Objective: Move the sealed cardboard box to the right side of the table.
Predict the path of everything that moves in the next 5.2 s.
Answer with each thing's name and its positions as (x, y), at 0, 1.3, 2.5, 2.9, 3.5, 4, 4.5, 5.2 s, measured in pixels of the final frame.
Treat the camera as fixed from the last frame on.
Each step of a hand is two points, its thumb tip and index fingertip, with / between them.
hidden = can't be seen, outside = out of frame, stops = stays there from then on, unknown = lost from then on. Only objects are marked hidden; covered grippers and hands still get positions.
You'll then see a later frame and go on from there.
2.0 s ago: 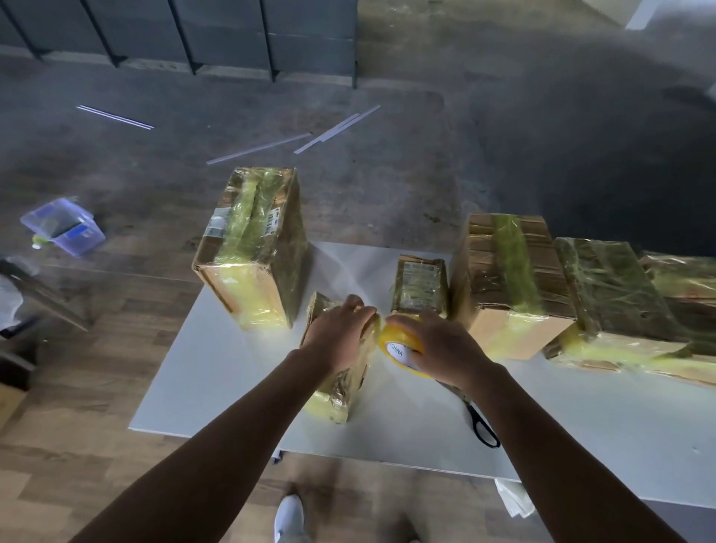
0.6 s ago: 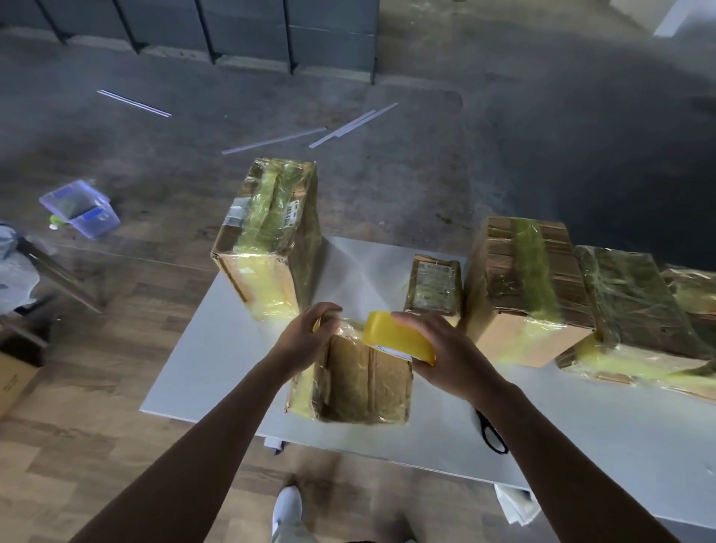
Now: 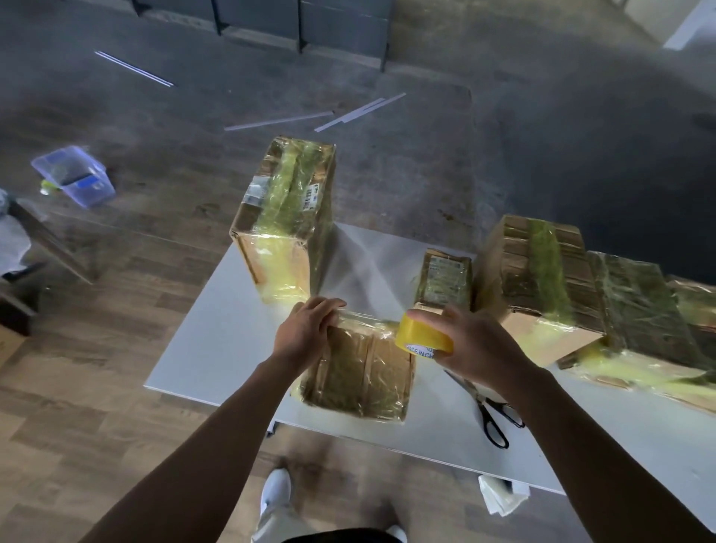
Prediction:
small taped cardboard box with white label: (356, 367) (369, 369) (371, 373) (380, 364) (363, 363) (359, 362) (338, 356) (321, 362)
yellow packing tape roll: (423, 336) (445, 348) (448, 352) (445, 323) (413, 312) (420, 323) (436, 329) (395, 349)
left hand: (328, 314)/(342, 304) (364, 347)/(369, 314) (410, 343)/(410, 330) (395, 307)/(395, 313) (365, 293)/(363, 299) (354, 300)/(362, 291) (336, 284)/(337, 286) (315, 316)/(342, 298)
right hand: (431, 350)/(408, 302) (447, 350)/(429, 317) (441, 365)/(441, 323) (456, 335)/(442, 285) (423, 323)/(411, 284) (430, 327)/(410, 286) (440, 332)/(423, 303) (395, 342)/(376, 311)

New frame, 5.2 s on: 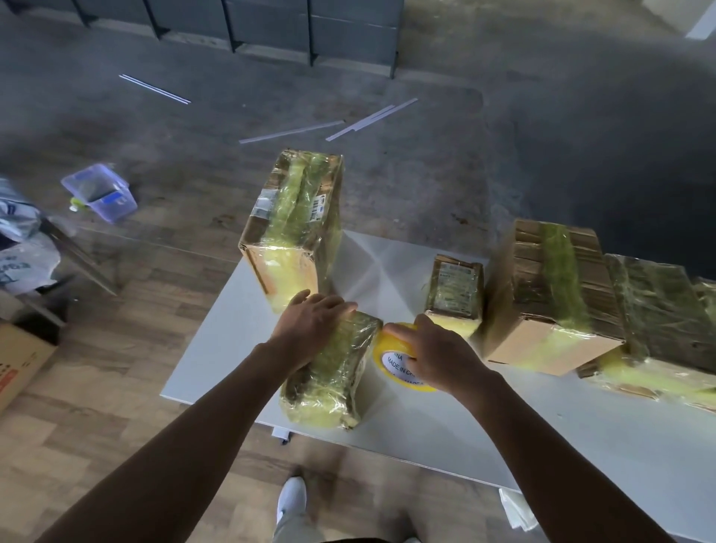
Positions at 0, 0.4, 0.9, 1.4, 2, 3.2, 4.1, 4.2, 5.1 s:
small taped cardboard box with white label: (329, 372) (331, 373) (373, 380) (366, 376) (357, 382) (351, 389) (355, 390) (354, 388) (343, 387)
yellow packing tape roll: (403, 358) (406, 361) (423, 340) (442, 342) (411, 353) (407, 356) (424, 360) (425, 360) (422, 385)
left hand: (323, 326)/(349, 308) (385, 322)/(356, 314) (400, 316)/(374, 312) (382, 314)/(359, 320) (349, 310)/(353, 323) (348, 333)/(348, 332) (349, 350)/(345, 321) (369, 354)/(370, 326) (372, 365)/(380, 350)
right hand: (403, 351)/(383, 320) (409, 354)/(388, 322) (428, 348)/(421, 317) (439, 353)/(419, 319) (417, 372)/(407, 322) (417, 374)/(390, 326) (429, 360)/(403, 331) (431, 360)/(405, 332) (431, 401)/(416, 361)

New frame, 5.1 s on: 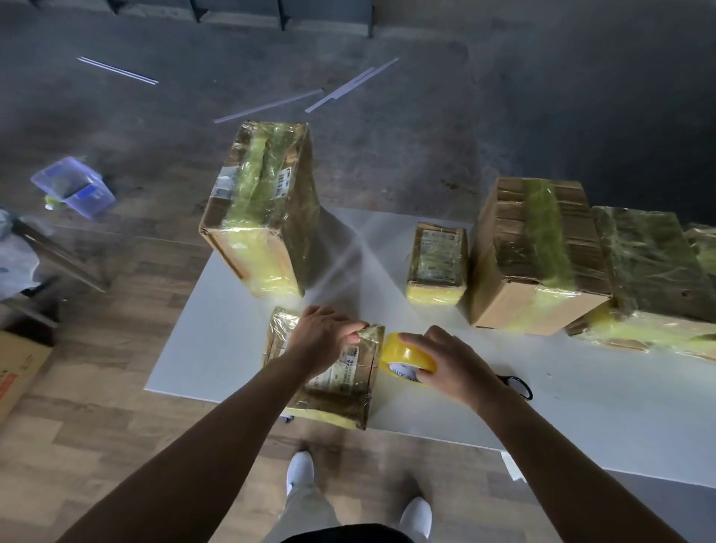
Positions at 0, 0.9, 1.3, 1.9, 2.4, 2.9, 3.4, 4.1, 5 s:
small taped cardboard box with white label: (324, 367) (321, 368) (317, 366) (317, 366) (317, 366) (317, 366) (317, 366) (315, 370) (311, 376)
yellow packing tape roll: (407, 357) (413, 356) (412, 356) (433, 364) (411, 358) stops
black-handled scissors: (509, 385) (509, 385) (509, 385) (478, 367) (498, 378) (478, 369) (452, 358) (418, 388) (387, 407)
left hand: (353, 342)/(360, 326) (339, 341)/(354, 321) (401, 363)/(398, 359) (444, 355)/(443, 368) (478, 351)/(484, 346) (448, 322)/(457, 329) (395, 313)/(403, 295) (376, 347)/(383, 313) (376, 350)/(371, 323)
right hand: (416, 373)/(398, 334) (426, 370)/(417, 329) (417, 372)/(422, 318) (475, 372)/(477, 352) (506, 393)/(508, 376) (493, 396)/(491, 381) (441, 372)/(440, 371) (417, 393)/(402, 414) (385, 406)/(370, 426)

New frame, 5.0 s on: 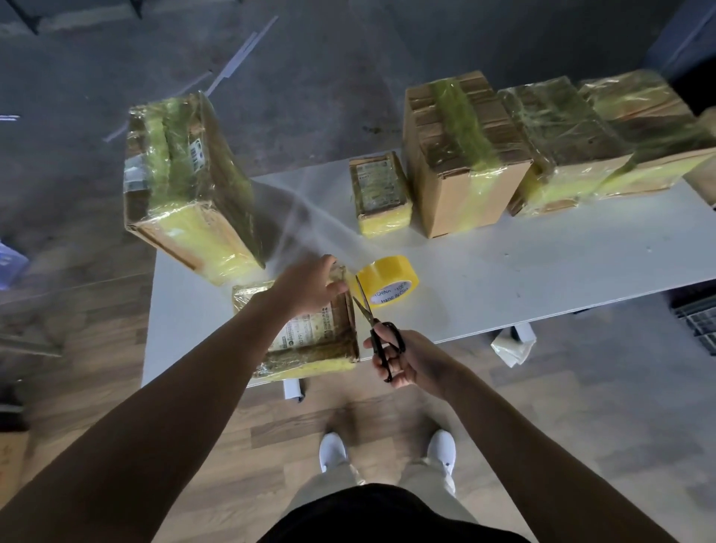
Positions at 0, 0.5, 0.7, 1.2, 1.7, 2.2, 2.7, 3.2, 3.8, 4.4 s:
yellow packing tape roll: (387, 281) (387, 281) (387, 281) (387, 281) (387, 281) (387, 281) (385, 270) (422, 272) (399, 286) (399, 286)
black-handled scissors: (375, 326) (366, 318) (368, 319) (378, 315) (387, 309) (422, 282) (444, 283) (455, 303) (453, 289) (453, 289)
left hand: (348, 283)/(336, 263) (347, 287)/(336, 272) (344, 286)/(334, 273) (348, 288)/(334, 274) (379, 303)/(349, 269) (389, 280)/(358, 260) (388, 277)/(366, 251) (420, 262)/(394, 237) (331, 245)/(337, 240) (329, 276)/(343, 274)
right hand: (372, 326)/(366, 348) (361, 318)/(355, 336) (362, 325)/(354, 339) (373, 317)/(361, 332) (384, 311)/(372, 328) (410, 290)/(413, 301) (456, 289)/(458, 283) (446, 282)/(453, 274) (419, 271)/(429, 277) (343, 277)/(350, 279)

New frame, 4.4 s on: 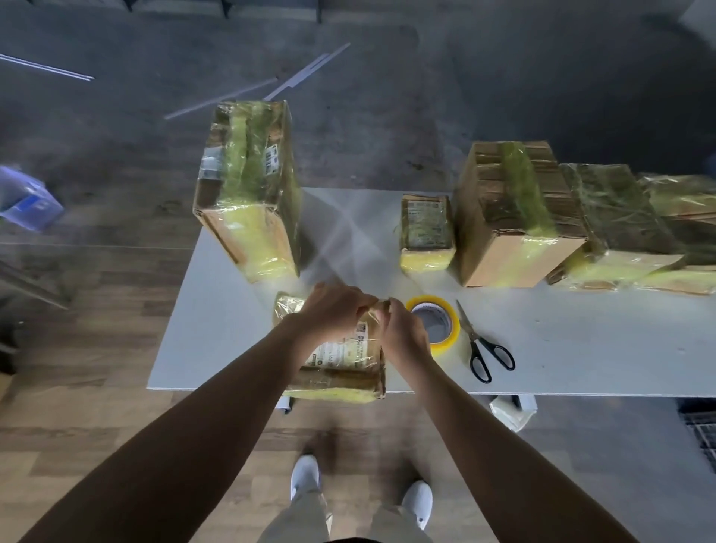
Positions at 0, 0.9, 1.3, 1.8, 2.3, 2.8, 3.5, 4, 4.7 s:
small taped cardboard box with white label: (332, 347) (323, 353) (334, 280) (346, 300) (322, 306) (333, 309) (414, 244) (422, 237) (406, 197)
left hand: (368, 302)/(381, 303) (326, 307)/(313, 304) (305, 252)/(292, 267) (315, 311)/(312, 312) (339, 325)/(339, 340) (357, 339)/(347, 340) (424, 296)/(388, 273) (435, 277)/(405, 261) (365, 221)/(361, 214)
right hand: (380, 306)/(385, 309) (354, 312)/(354, 306) (381, 273)/(375, 257) (364, 326)/(389, 282) (350, 308)/(366, 280) (352, 307)/(372, 269) (428, 256)/(438, 258) (445, 244)/(440, 254) (429, 201)/(425, 208)

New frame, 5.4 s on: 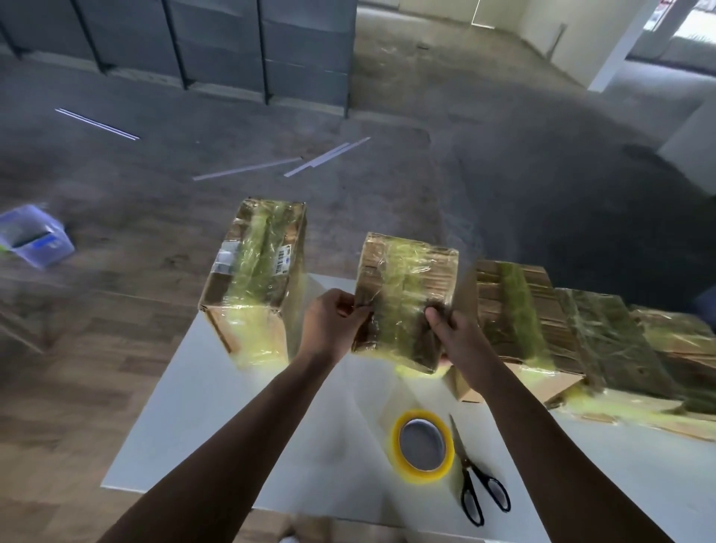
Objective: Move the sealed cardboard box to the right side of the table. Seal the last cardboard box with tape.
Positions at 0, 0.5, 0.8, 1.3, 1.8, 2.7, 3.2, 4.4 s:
small taped cardboard box with white label: (404, 302) (410, 291) (404, 293) (401, 291) (384, 308) (370, 315) (373, 311) (374, 310)
left hand: (364, 306)/(359, 306) (437, 323)/(385, 299) (445, 325)/(392, 306) (391, 305)/(395, 311) (379, 315)/(381, 323) (342, 324)/(344, 325) (348, 284)/(347, 316) (343, 251)/(363, 264)
right hand: (426, 307)/(424, 313) (445, 294)/(441, 301) (446, 288)/(443, 307) (457, 291)/(449, 299) (430, 310)/(435, 320) (395, 320)/(396, 340) (390, 297)/(386, 306) (355, 285)/(360, 312)

